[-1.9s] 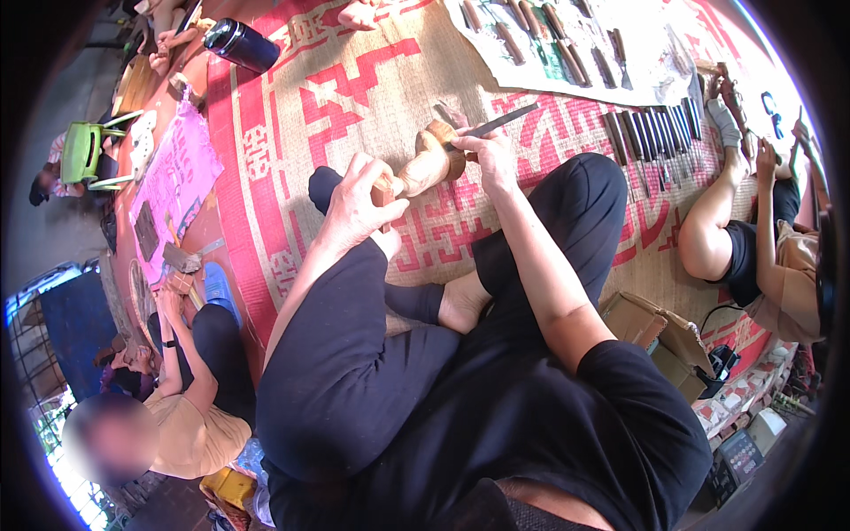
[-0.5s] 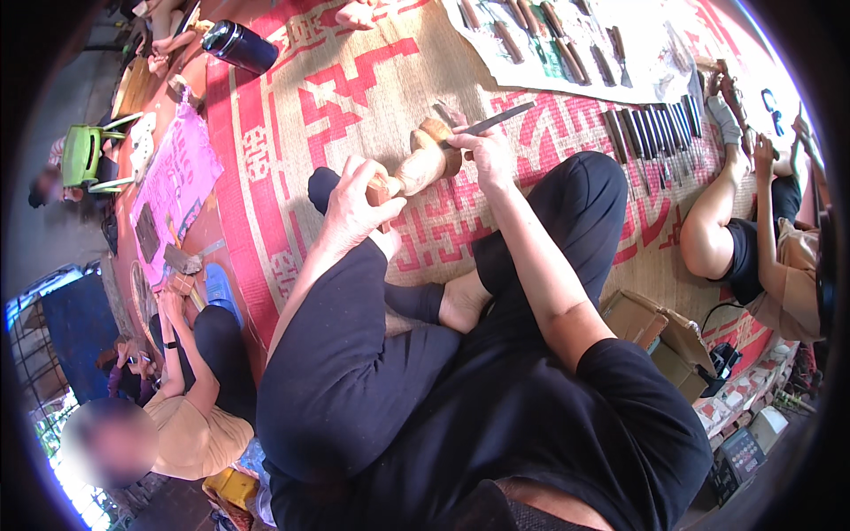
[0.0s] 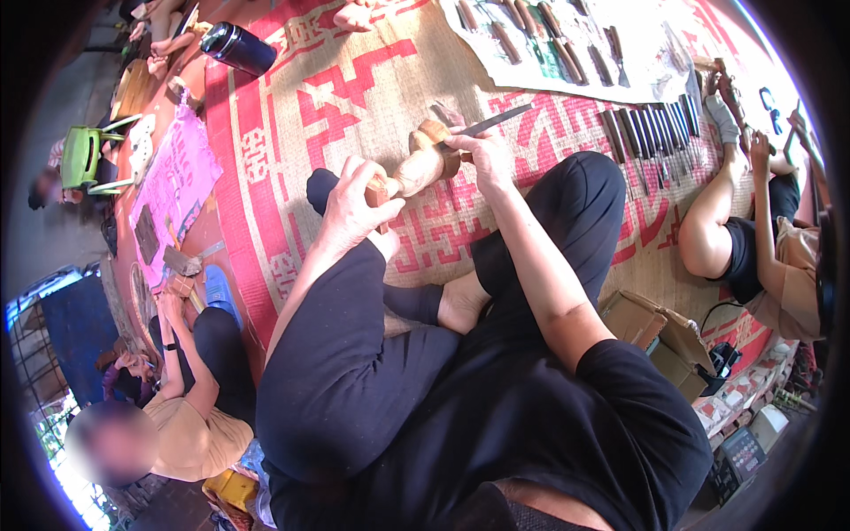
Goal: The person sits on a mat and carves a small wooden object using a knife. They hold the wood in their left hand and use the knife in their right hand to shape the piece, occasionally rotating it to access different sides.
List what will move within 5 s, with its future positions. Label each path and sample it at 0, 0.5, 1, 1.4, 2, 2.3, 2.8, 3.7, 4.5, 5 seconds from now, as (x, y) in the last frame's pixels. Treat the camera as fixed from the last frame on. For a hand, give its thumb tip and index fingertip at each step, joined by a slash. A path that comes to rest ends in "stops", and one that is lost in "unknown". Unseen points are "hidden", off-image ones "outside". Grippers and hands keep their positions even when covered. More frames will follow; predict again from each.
flat steel carving knife: (487, 123) (475, 127) (485, 128) (486, 127) (471, 129) (478, 127) (470, 129) (480, 131) stops
left hand: (399, 206)/(382, 183) (396, 205)/(380, 182) (393, 202)/(376, 181) (393, 200)/(376, 180) (393, 200)/(372, 180) (393, 200)/(373, 180) (392, 200)/(372, 180) stops

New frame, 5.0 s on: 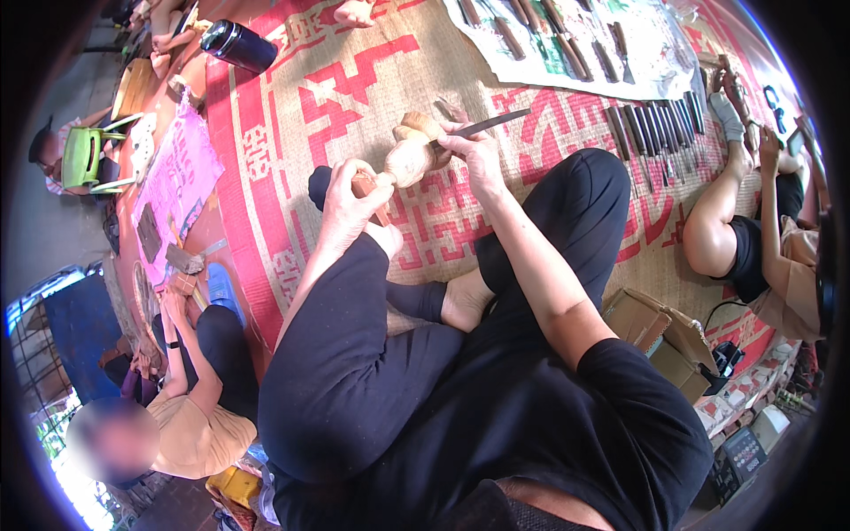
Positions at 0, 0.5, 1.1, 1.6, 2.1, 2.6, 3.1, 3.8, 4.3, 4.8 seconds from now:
carved wooden figurine: (408, 158) (408, 159) (412, 155) (409, 166) (416, 165) (424, 163) (419, 166) stops
left hand: (390, 191)/(371, 177) (393, 192)/(375, 176) (387, 195)/(370, 180) (389, 201)/(373, 183) (394, 203)/(377, 183) (395, 201)/(381, 178) (400, 202)/(385, 180) (401, 206)/(388, 183) stops
right hand: (442, 139)/(443, 132) (443, 138)/(442, 130) (443, 136)/(440, 129) (439, 136)/(436, 116) (446, 136)/(444, 127) (454, 140)/(451, 114) (450, 136)/(449, 126) (447, 137)/(450, 131) (452, 133)/(454, 125) (452, 132)/(454, 125)

